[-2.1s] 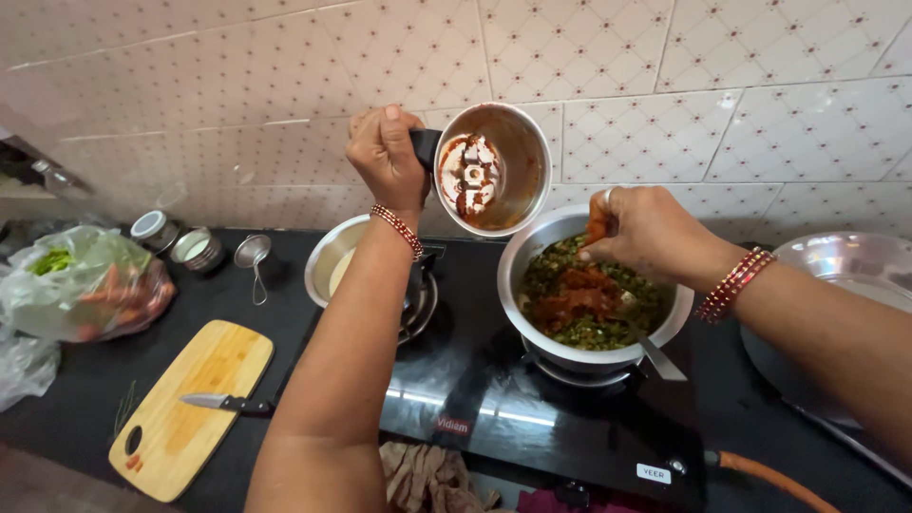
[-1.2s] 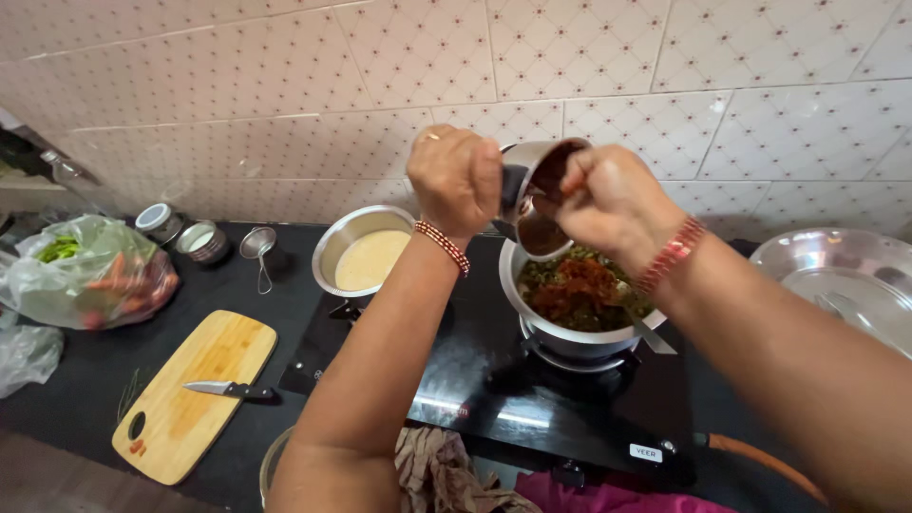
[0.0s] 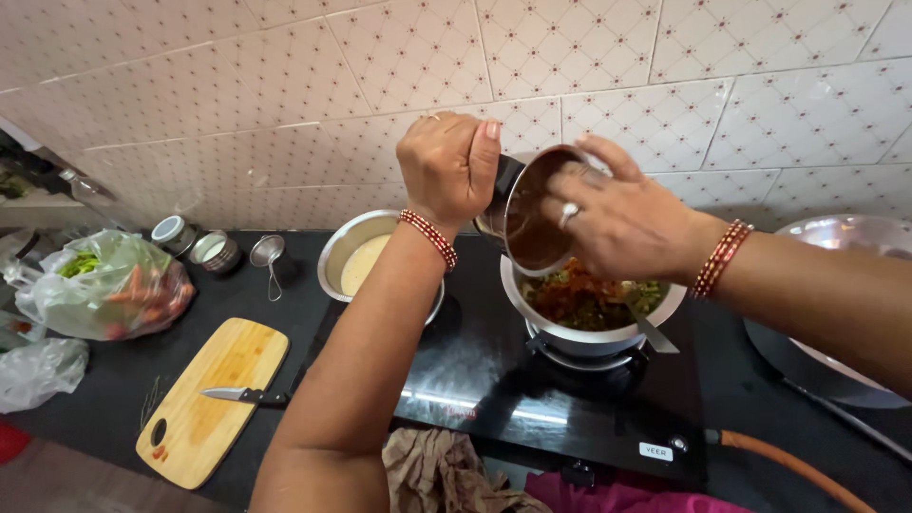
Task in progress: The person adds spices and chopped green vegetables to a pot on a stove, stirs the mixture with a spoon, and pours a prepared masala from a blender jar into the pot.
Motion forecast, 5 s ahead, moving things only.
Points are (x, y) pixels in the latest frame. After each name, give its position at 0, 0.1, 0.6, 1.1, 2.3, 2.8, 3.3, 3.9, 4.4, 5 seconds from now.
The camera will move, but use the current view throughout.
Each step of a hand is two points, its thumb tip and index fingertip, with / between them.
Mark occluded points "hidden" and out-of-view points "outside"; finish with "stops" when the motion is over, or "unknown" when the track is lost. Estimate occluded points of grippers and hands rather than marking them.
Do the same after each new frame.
steel blender jar with black handle: (536, 207) (537, 197) (529, 168) (529, 160) (522, 184) (515, 176) (514, 183) (530, 179) (542, 165) (503, 187)
left hand: (489, 123)/(483, 149) (487, 118)/(484, 142) (493, 97)/(483, 124) (489, 110)/(488, 128) (461, 137)/(467, 156) (449, 136)/(459, 156) (428, 140)/(445, 162) (467, 111)/(476, 141) (494, 111)/(492, 129) (429, 134)/(438, 155)
right hand: (577, 241)/(544, 211) (580, 231)/(546, 193) (537, 230)/(513, 189) (566, 175)/(551, 193) (524, 182)/(508, 185) (515, 174)/(513, 164) (572, 130)/(580, 146) (543, 206)/(546, 191) (552, 204)/(561, 204) (591, 218)/(578, 213)

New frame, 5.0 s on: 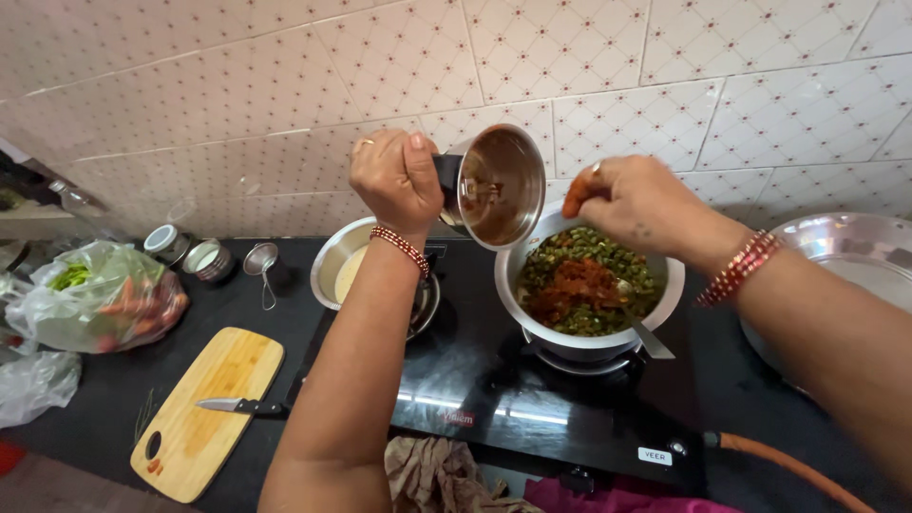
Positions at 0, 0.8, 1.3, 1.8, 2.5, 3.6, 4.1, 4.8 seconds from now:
steel blender jar with black handle: (493, 187) (514, 198) (535, 198) (514, 184) (518, 189) (534, 192) (492, 183) (509, 181)
left hand: (416, 135)/(426, 156) (458, 125)/(462, 154) (484, 129)/(482, 154) (420, 129)/(443, 154) (461, 122)/(463, 147) (491, 118)/(485, 145) (431, 129)/(432, 147) (405, 132)/(428, 152)
right hand: (583, 215)/(570, 211) (534, 230)/(513, 207) (548, 236)/(541, 214) (532, 192)/(538, 183) (503, 212)/(501, 203) (543, 242)/(537, 228) (555, 210)/(567, 224) (534, 278)/(543, 150)

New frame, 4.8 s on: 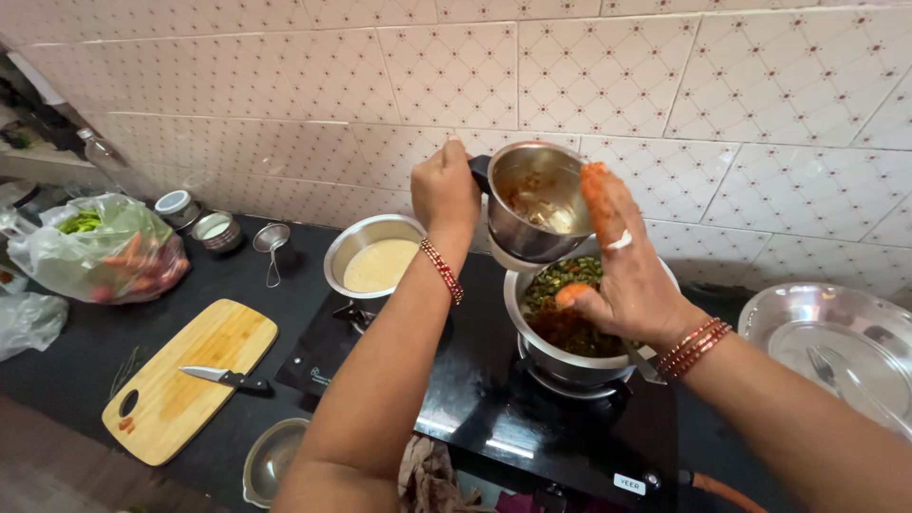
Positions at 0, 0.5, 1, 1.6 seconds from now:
left hand: (450, 140)/(467, 163) (449, 155)/(467, 178) (462, 166)/(469, 177) (452, 167)/(459, 188)
right hand: (557, 297)/(586, 179) (597, 310)/(598, 220) (772, 178)/(679, 141) (683, 185)/(666, 215)

